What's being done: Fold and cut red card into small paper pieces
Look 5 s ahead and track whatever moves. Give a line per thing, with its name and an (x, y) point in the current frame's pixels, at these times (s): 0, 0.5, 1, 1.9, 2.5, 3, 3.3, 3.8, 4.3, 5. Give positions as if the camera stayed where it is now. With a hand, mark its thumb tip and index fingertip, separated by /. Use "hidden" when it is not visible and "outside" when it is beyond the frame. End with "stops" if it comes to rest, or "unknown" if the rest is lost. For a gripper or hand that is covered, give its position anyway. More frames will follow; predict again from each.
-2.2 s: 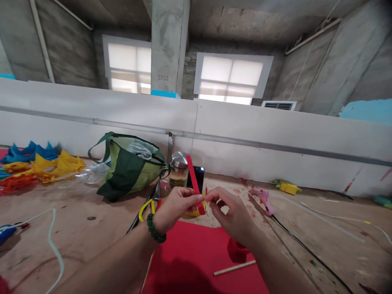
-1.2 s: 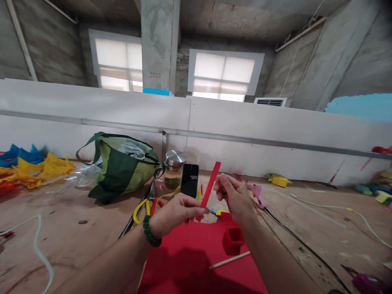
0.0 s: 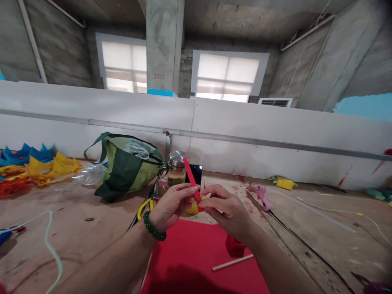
red paper strip: (194, 184) (195, 188) (202, 191) (208, 197) (209, 199) (216, 189) (211, 193) (211, 193) (212, 196) (198, 190)
left hand: (200, 190)/(200, 190) (201, 190)/(201, 190) (205, 196)/(206, 197) (204, 203)/(207, 212) (210, 206)/(214, 210) (212, 198)/(215, 196) (214, 204)/(216, 212) (215, 204)/(219, 211) (212, 202)/(212, 216) (202, 187)/(205, 192)
right hand: (208, 204)/(198, 207) (207, 206)/(195, 209) (204, 198)/(203, 204) (208, 192)/(212, 196) (209, 195)/(210, 198) (217, 186)/(219, 189) (212, 190)/(214, 197) (211, 191)/(215, 199) (214, 190)/(217, 195) (289, 249)/(285, 252)

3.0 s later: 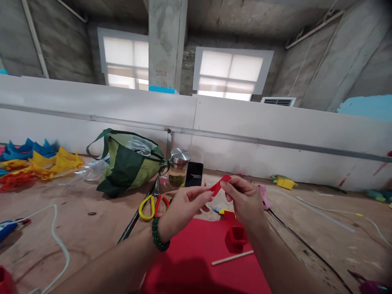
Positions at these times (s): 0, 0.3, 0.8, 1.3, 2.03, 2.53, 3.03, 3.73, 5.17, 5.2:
red paper strip: (217, 186) (213, 190) (213, 190) (214, 192) (200, 187) (211, 221) (214, 216) (219, 218) hidden hidden
green craft knife: hidden hidden hidden hidden (308, 287) (292, 269) (271, 253) (277, 250) hidden hidden
left hand: (213, 195)/(216, 193) (216, 201)/(217, 209) (216, 201)/(220, 208) (214, 198)/(213, 212) (204, 184)/(207, 189) (220, 213)/(221, 220) (223, 217)/(226, 221) (229, 222)/(230, 222) (152, 195)/(150, 191) (152, 195)/(150, 191)
right hand: (219, 183)/(221, 187) (213, 187)/(216, 194) (212, 188)/(217, 196) (216, 187)/(219, 192) (289, 246)/(285, 248) (309, 280)/(308, 288) (289, 274)/(271, 250) (287, 274)/(270, 252) (237, 245)/(228, 237) (227, 243)/(219, 237)

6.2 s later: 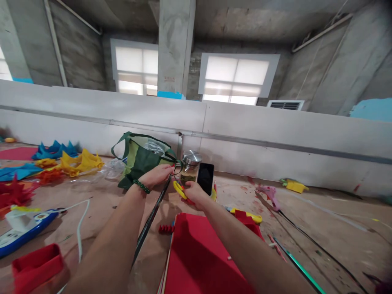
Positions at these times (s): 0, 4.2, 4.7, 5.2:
red paper strip: hidden (183, 164) (229, 197) (237, 233)
scissors with yellow and orange handles: (179, 188) hidden hidden (170, 202)
left hand: (177, 168)/(176, 177) (188, 161)/(194, 171) (236, 203)/(230, 215) unknown

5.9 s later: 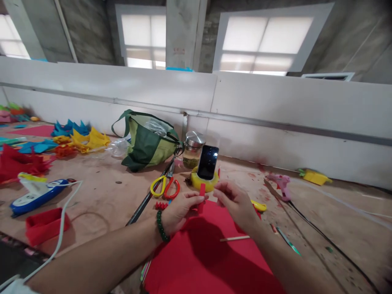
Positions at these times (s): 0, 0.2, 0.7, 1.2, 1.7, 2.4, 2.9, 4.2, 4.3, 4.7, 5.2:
left hand: (208, 198)/(207, 200) (206, 195)/(205, 197) (205, 195)/(202, 198) (207, 197)/(204, 203) (205, 193)/(202, 203) (205, 193)/(204, 197) (196, 182)/(194, 185) (207, 199)/(207, 201) (207, 199)/(207, 203) (207, 199)/(206, 202) (206, 198)/(208, 205)
right hand: (216, 189)/(214, 192) (215, 202)/(204, 200) (200, 210)/(207, 216) (203, 210)/(206, 219) (205, 210)/(210, 220) (207, 214)/(214, 222) (206, 209)/(212, 220) (210, 211)/(200, 209) (211, 211)/(201, 208) (209, 206)/(202, 204) (206, 199)/(207, 205)

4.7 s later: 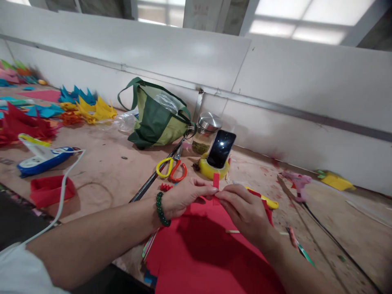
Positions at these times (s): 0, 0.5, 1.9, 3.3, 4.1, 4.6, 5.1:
red paper strip: (216, 188) (219, 184) (218, 187) (217, 186) (211, 180) (212, 182) (213, 185)
left hand: (222, 190)/(218, 194) (219, 189)/(221, 197) (217, 193)/(221, 200) (218, 191)/(221, 197) (215, 184)/(214, 189) (217, 187)/(214, 192) (217, 188)/(217, 191)
right hand: (222, 198)/(214, 195) (219, 190)/(219, 196) (217, 192)/(220, 197) (217, 190)/(218, 197) (219, 185)/(216, 192) (211, 191)/(214, 198) (211, 191)/(214, 198)

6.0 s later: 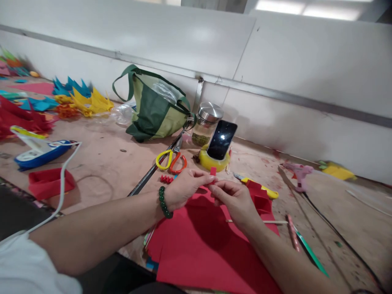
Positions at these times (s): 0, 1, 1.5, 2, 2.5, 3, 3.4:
red paper strip: (213, 174) (218, 185) (222, 181) (218, 180) stops
left hand: (220, 178)/(217, 182) (224, 191)/(221, 196) (223, 182)/(222, 189) (222, 179)/(219, 190) (225, 185)/(220, 194) stops
right hand: (211, 184)/(214, 194) (218, 180)/(219, 187) (220, 178)/(220, 183) (221, 175)/(222, 182) (219, 178)/(220, 189) (221, 176)/(219, 186) (218, 181)/(216, 186)

